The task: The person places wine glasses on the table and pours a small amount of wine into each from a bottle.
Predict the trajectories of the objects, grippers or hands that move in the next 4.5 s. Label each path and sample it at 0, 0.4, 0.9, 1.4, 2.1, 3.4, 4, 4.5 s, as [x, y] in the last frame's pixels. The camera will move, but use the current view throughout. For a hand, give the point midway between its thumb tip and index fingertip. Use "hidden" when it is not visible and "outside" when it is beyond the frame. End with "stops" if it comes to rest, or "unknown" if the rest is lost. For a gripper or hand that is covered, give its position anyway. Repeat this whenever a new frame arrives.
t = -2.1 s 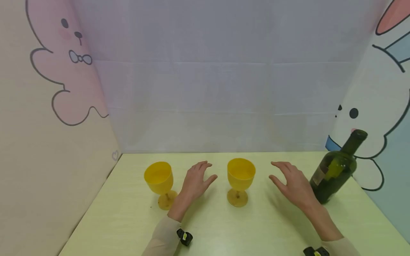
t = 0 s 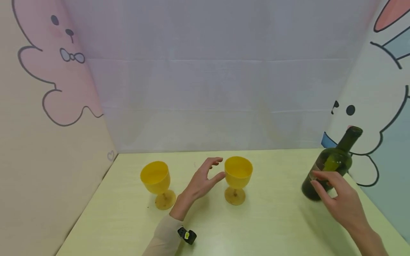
left hand: [223, 167] [225, 168] [228, 168] [229, 169] [231, 169] [235, 170] stops
right hand: [313, 179] [327, 179] [345, 173] [351, 168] [345, 163] [332, 163] [332, 163] [331, 160]

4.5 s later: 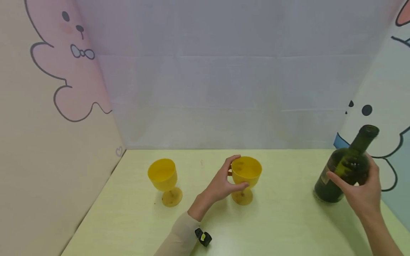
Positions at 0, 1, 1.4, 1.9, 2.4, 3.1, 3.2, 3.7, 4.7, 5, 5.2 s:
dark green wine bottle: [345, 169] [329, 163] [322, 163] [319, 163] [318, 166] [318, 165] [318, 165] [319, 163] [319, 160] stops
right hand: [345, 164] [325, 161] [314, 160] [310, 161] [305, 163] [303, 164] [303, 164] [299, 165] stops

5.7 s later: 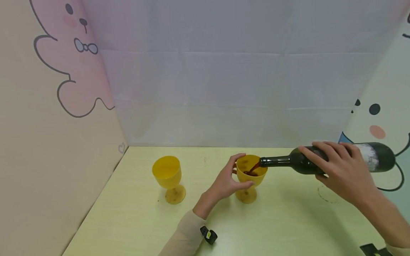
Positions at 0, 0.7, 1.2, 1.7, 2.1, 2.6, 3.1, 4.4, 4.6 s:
dark green wine bottle: [328, 160] [327, 159] [326, 159] [327, 161] [323, 164] [317, 169] [315, 175] [307, 182] [304, 184]
right hand: [305, 161] [304, 160] [305, 160] [301, 161] [306, 167] [298, 168] [303, 172] [298, 180] [297, 181]

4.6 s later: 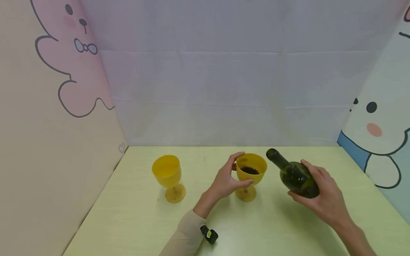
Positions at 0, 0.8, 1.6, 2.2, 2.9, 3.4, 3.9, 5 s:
dark green wine bottle: [302, 181] [297, 185] [282, 192] [272, 196] [258, 195] [248, 194] [239, 194] [221, 189]
left hand: [247, 167] [245, 164] [226, 171] [188, 167] [149, 161] [147, 164] [157, 170] [166, 168]
right hand: [295, 179] [289, 183] [276, 190] [265, 194] [252, 193] [241, 191] [231, 190] [212, 185]

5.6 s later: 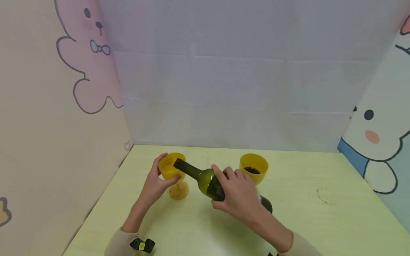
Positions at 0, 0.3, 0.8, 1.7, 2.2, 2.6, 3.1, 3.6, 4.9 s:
dark green wine bottle: [224, 188] [224, 187] [227, 184] [228, 175] [228, 173] [229, 170] [228, 165] [228, 164] [227, 161]
right hand: [211, 183] [210, 183] [211, 180] [212, 174] [212, 175] [213, 171] [212, 168] [213, 166] [212, 163]

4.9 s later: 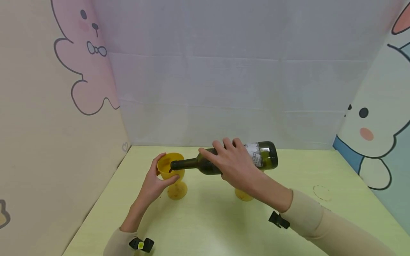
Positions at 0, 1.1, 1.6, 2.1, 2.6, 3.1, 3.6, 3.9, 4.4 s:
dark green wine bottle: [224, 160] [223, 157] [221, 155] [220, 153] [219, 149] [217, 146] [216, 144] [214, 141] [211, 138]
right hand: [209, 162] [206, 157] [205, 156] [204, 157] [203, 158] [200, 155] [198, 154] [195, 153] [193, 152]

